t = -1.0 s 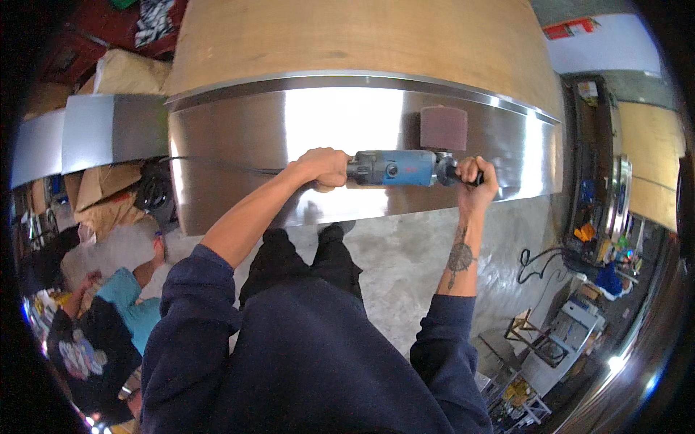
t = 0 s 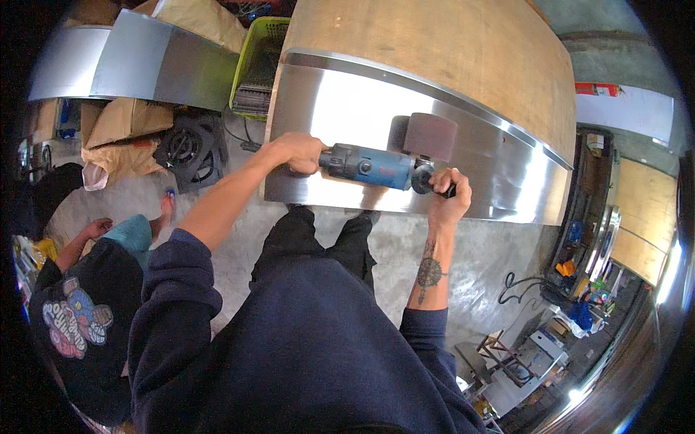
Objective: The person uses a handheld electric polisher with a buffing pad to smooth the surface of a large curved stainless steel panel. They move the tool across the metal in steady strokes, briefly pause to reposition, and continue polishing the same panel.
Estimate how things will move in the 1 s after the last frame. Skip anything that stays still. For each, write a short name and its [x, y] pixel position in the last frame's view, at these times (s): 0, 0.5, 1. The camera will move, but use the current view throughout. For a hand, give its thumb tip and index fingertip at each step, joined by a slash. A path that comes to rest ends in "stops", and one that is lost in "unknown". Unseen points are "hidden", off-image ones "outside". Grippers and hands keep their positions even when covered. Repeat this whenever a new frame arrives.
blue electric polisher with buffing drum: [384, 168] [384, 168] [357, 164]
left hand: [306, 168]/[318, 155] [289, 172]/[301, 157] [252, 180]/[261, 156]
right hand: [458, 172]/[445, 187] [467, 170]/[452, 191] [443, 159]/[424, 187]

